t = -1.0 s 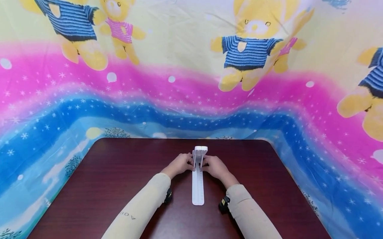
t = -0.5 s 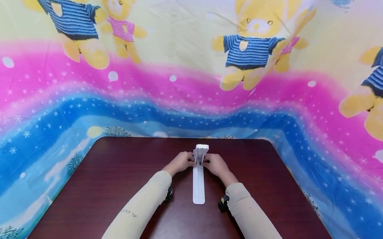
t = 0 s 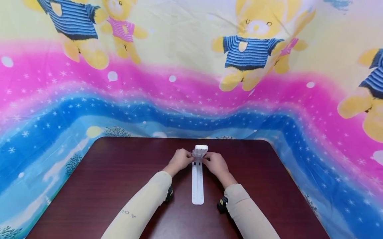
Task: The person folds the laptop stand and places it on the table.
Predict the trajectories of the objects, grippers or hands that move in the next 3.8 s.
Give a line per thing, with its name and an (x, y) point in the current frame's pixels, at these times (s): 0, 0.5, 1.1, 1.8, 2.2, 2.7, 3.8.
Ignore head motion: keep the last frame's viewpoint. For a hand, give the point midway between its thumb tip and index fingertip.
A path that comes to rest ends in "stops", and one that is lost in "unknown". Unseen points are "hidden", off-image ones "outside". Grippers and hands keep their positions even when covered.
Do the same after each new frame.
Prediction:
left hand: (196, 161) (199, 154) (199, 157) (199, 165) (198, 168) (198, 171) (198, 173)
right hand: (203, 160) (204, 154) (203, 158) (203, 166) (203, 169) (203, 172) (203, 173)

